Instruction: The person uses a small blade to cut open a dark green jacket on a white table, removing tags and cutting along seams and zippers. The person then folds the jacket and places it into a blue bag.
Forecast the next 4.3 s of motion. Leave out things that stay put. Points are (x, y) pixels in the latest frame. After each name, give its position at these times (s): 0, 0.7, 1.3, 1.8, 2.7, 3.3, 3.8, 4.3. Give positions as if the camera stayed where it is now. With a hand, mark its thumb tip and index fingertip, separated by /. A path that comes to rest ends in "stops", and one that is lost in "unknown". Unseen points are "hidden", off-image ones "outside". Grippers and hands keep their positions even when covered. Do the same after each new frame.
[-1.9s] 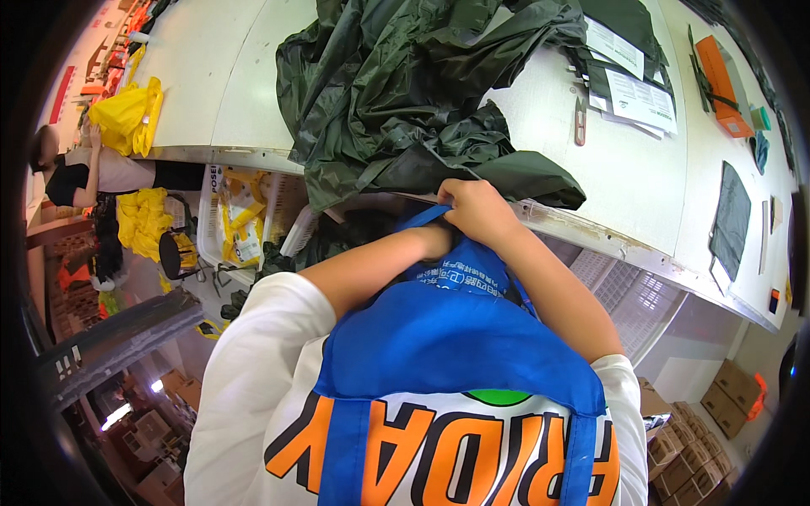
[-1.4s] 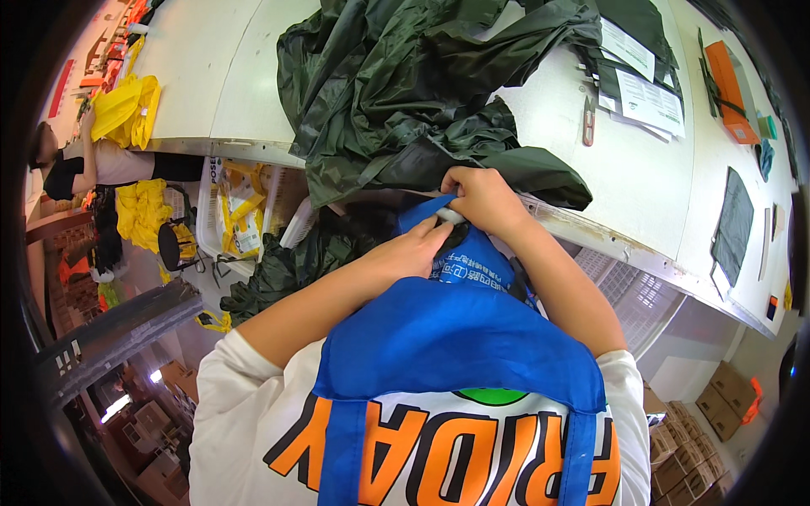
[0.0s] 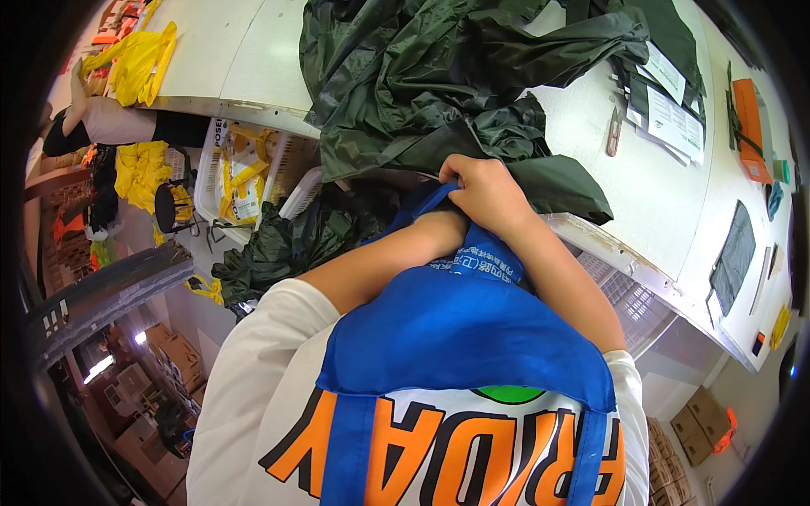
dark green rain jacket: (430, 89) (430, 89) (430, 89) (430, 89) outside outside (457, 0) (449, 3)
small thread snips: (614, 132) (614, 132) (614, 132) (614, 132) (614, 132) (614, 132) (614, 132) (619, 149)
left hand: (464, 227)/(468, 217) (466, 205)/(473, 199) (463, 235)/(467, 231) (417, 247)/(427, 227) (410, 71)/(421, 25) (375, 70)/(360, 55) (359, 60)/(388, 58) (363, 81)/(394, 77)
right hand: (460, 191)/(451, 175) (454, 215)/(448, 200) (463, 248)/(461, 220) (562, 142)/(576, 122) (584, 47)/(586, 29) (443, 56)/(470, 50) (465, 67)/(470, 77) (619, 155)/(623, 153)

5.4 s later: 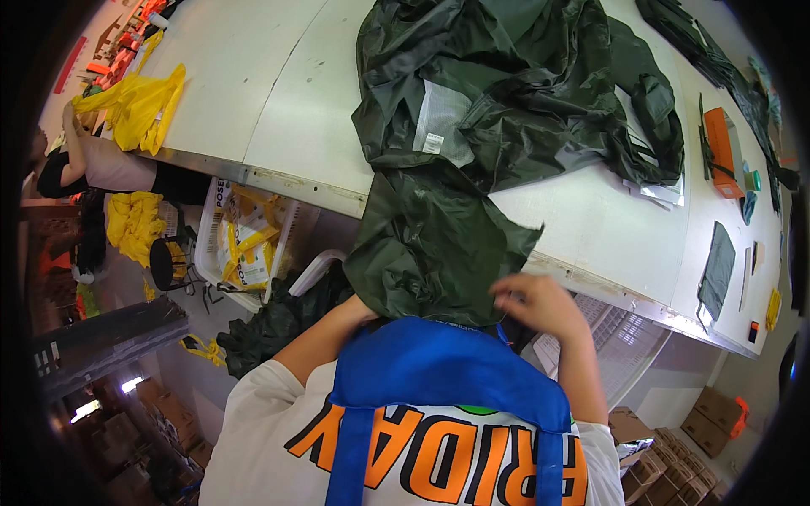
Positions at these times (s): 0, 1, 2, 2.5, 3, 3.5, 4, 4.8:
left hand: (406, 275)/(422, 260) (363, 215)/(351, 188) (433, 221)/(431, 204) (386, 291)/(394, 284) (356, 206)/(353, 194) (385, 201)/(391, 178) (421, 165)/(420, 138) (362, 166)/(354, 148)
right hand: (508, 290)/(504, 270) (585, 201)/(599, 182) (535, 211)/(536, 208) (546, 216)/(550, 215) (539, 216)/(547, 208) (454, 196)/(465, 167) (485, 129)/(498, 102) (431, 245)/(434, 231)

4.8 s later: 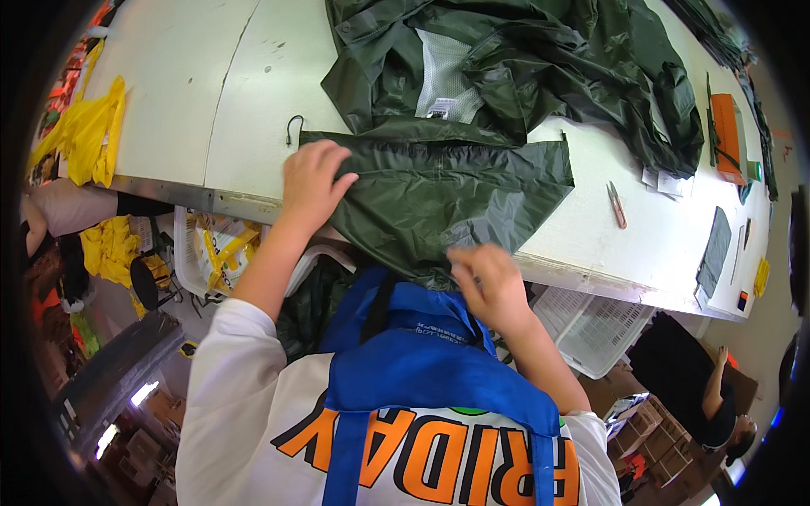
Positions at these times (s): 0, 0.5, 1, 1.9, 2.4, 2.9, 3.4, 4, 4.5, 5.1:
dark green rain jacket: (494, 95) (494, 82) (494, 88) (491, 85) (483, 91) (496, 74) (507, 54) (494, 65) (494, 63) (499, 53)
left hand: (350, 177)/(337, 157) (430, 244)/(422, 197) (441, 224)/(457, 191) (429, 190)/(446, 172) (428, 230)/(455, 191) (430, 259)/(441, 236) (421, 232)/(430, 216) (430, 191)/(424, 178) (440, 160)/(436, 150) (428, 149)/(431, 133)
right hand: (448, 278)/(450, 260) (425, 250)/(429, 218) (535, 217)/(542, 201) (490, 160)/(485, 130) (468, 259)/(447, 243) (464, 214)/(474, 200) (504, 106)/(520, 103) (450, 211)/(447, 193) (458, 181)/(468, 157) (471, 164)/(483, 139)

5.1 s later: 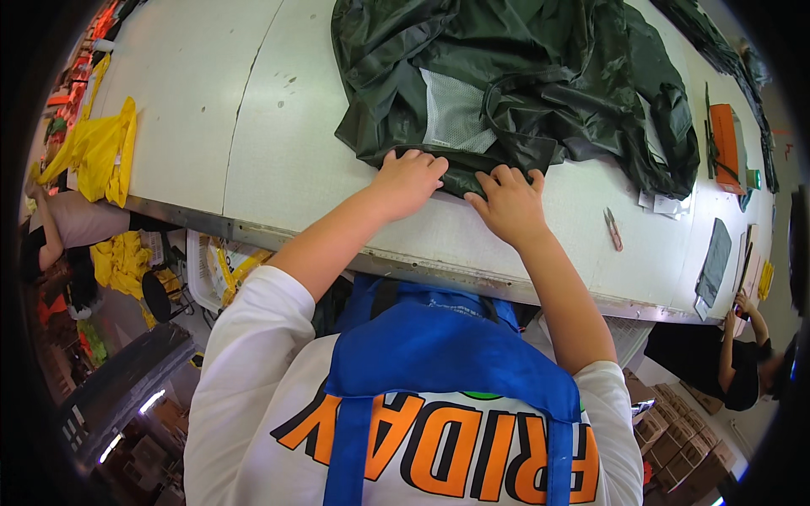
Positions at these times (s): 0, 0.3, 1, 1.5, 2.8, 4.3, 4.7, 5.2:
dark green rain jacket: (500, 82) (498, 78) (497, 98) (500, 115) (496, 129) (519, 139) (532, 131) (540, 125)
small thread snips: (613, 230) (613, 230) (613, 230) (613, 230) (613, 230) (613, 230) (615, 233) (557, 215)
left hand: (434, 184)/(437, 168) (436, 165)/(439, 151) (434, 202)/(423, 200) (476, 237)/(485, 221) (489, 253)/(487, 240) (511, 247)/(523, 219) (526, 229)/(535, 206) (539, 204)/(538, 194)
right hand: (475, 197)/(486, 173) (478, 184)/(490, 155) (488, 215)/(502, 214) (542, 197)/(552, 201) (510, 255)/(514, 252) (553, 249)/(557, 239) (614, 248)/(620, 237) (557, 233)/(582, 209)

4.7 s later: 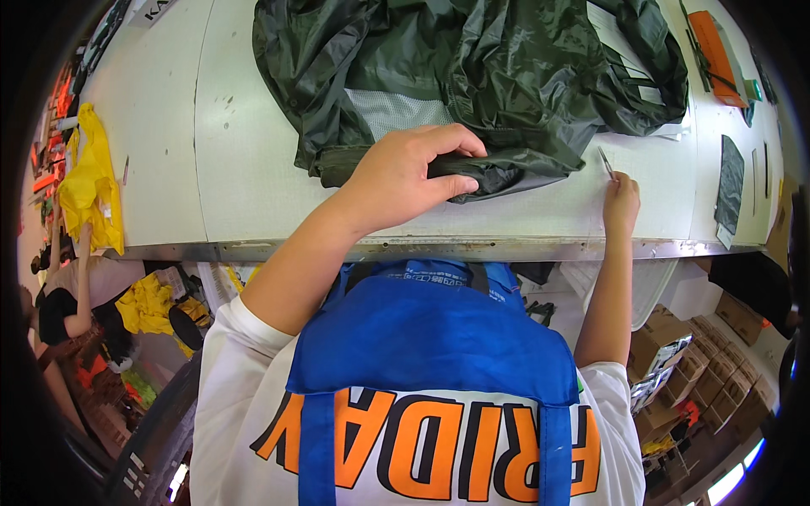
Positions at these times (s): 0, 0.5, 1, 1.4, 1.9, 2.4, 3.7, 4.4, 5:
dark green rain jacket: (449, 76) (452, 66) (454, 69) (457, 68) (466, 57) (467, 56) (372, 93) (372, 103) (381, 84)
small thread snips: (609, 167) (513, 162) (515, 165) (509, 160) (525, 188) (494, 174) (397, 144) (409, 162) (442, 167)
left hand: (471, 188)/(477, 159) (474, 156)/(476, 144) (477, 163)/(480, 150) (482, 166)/(482, 152) (493, 119)/(475, 117) (504, 130)/(482, 132) (324, 214)/(310, 214) (342, 218)/(334, 208) (354, 220)/(348, 216)
right hand: (610, 184)/(615, 171) (513, 183)/(532, 149) (510, 185)/(530, 149) (512, 184)/(528, 151) (524, 202)/(539, 172) (512, 197)/(509, 167) (355, 169)/(353, 165) (393, 183)/(394, 158) (403, 180)/(416, 151)

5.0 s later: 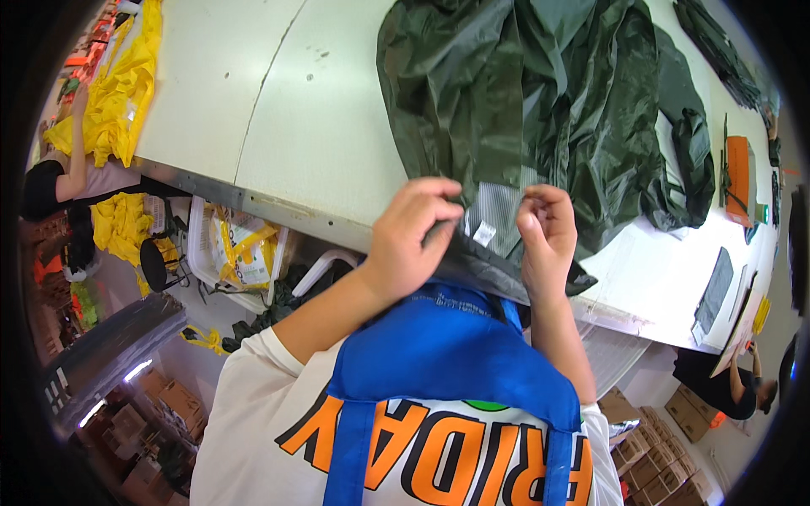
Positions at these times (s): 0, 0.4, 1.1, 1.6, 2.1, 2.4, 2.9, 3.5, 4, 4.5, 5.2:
dark green rain jacket: (532, 120) (556, 119) (510, 120) (522, 135) (551, 135) (565, 134) (547, 121) (556, 127) (545, 163) (566, 149) (579, 146)
small thread snips: (534, 206) (552, 236) (598, 201) (622, 180) (536, 159) (449, 147) (509, 125) (519, 129) (504, 177) (546, 108) hidden
left hand: (455, 222)/(459, 216) (496, 174)/(497, 135) (364, 153)/(348, 161) (413, 145)/(403, 131) (344, 194)/(341, 184) (433, 246)/(442, 233) (352, 153)/(373, 133) (363, 180)/(375, 147) (360, 234)/(338, 213) (366, 189)/(398, 131) (353, 86)/(404, 53)
right hand: (513, 205)/(525, 185) (534, 249)/(541, 238) (609, 113)/(603, 115) (610, 175)/(620, 188) (701, 191)/(698, 189) (414, 173)/(440, 134) (455, 156)/(468, 132) (464, 168)/(458, 137) (456, 239)/(447, 183) (516, 152)/(508, 134) (499, 141)/(500, 143)

